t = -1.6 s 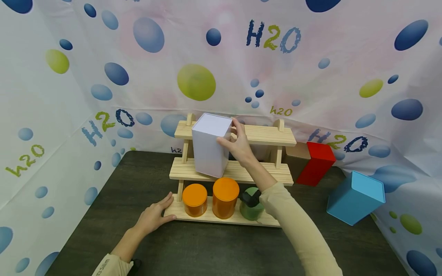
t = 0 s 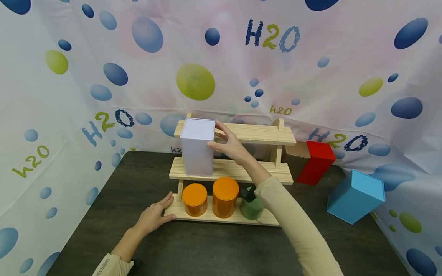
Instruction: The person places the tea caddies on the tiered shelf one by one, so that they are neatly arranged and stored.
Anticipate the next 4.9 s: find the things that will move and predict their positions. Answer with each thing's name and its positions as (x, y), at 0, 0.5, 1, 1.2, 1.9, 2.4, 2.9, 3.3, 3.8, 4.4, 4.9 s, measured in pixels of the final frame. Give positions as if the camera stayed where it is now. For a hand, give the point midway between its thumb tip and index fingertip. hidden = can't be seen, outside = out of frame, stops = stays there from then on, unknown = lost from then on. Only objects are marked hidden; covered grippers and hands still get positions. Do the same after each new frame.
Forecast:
right hand: (211, 131) (209, 131) (213, 130) (227, 128) (283, 144) (315, 161) (333, 177) (349, 185) (365, 194) (373, 193) (373, 190)

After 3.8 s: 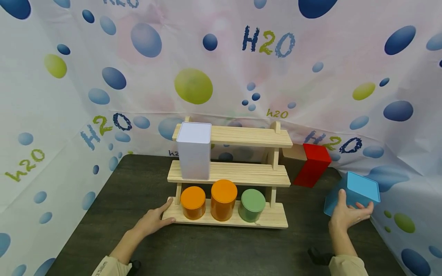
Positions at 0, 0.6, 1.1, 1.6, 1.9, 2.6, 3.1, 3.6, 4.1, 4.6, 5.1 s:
blue rectangular tea caddy: (354, 195) (352, 194) (351, 194) (354, 189) (356, 176) (332, 145) (285, 143) (255, 148) (241, 153) (234, 152) (231, 151)
right hand: (360, 196) (367, 194) (367, 191) (374, 186) (381, 177) (363, 143) (314, 134) (277, 136) (258, 139) (249, 138) (245, 136)

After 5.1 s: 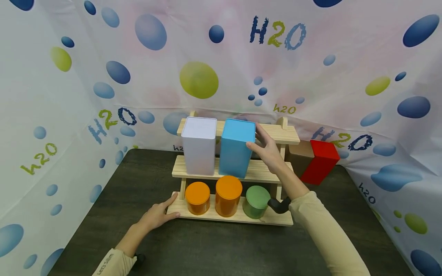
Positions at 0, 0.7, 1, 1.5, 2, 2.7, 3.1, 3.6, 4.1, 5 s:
right hand: (252, 132) (249, 131) (249, 131) (249, 131) (250, 132) (278, 145) (297, 152) (310, 161) (312, 158) (310, 162)

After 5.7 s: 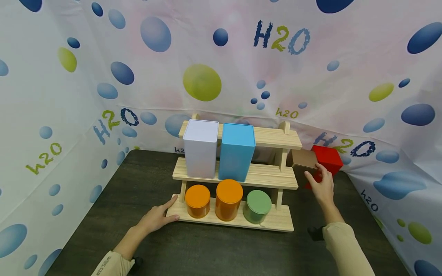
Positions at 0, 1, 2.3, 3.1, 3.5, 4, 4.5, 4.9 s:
brown rectangular tea caddy: (303, 167) (305, 171) (311, 174) (330, 173) (336, 165) (334, 154) (308, 144) (294, 136)
right hand: (312, 168) (317, 170) (324, 170) (350, 157) (357, 146) (356, 129) (332, 117) (316, 110)

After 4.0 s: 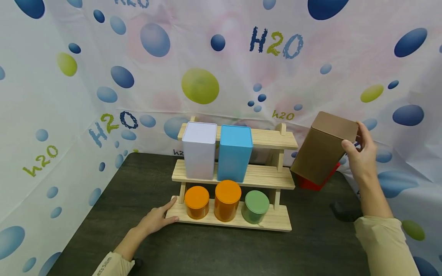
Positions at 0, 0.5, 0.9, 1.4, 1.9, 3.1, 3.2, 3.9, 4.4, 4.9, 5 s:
brown rectangular tea caddy: (323, 149) (300, 138) (287, 133) (277, 127) (273, 122) (252, 114) (249, 113) (228, 110) (216, 109) (211, 108) (210, 108)
right hand: (349, 129) (325, 118) (310, 111) (296, 105) (291, 105) (265, 98) (262, 98) (240, 95) (228, 94) (223, 94) (222, 94)

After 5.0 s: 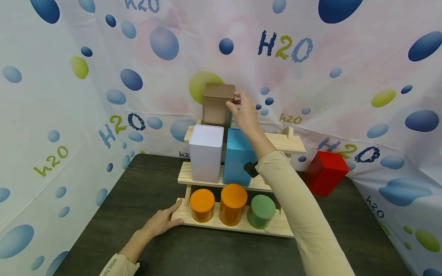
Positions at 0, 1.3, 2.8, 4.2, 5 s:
right hand: (230, 97) (226, 102) (291, 136) (343, 171) (339, 169)

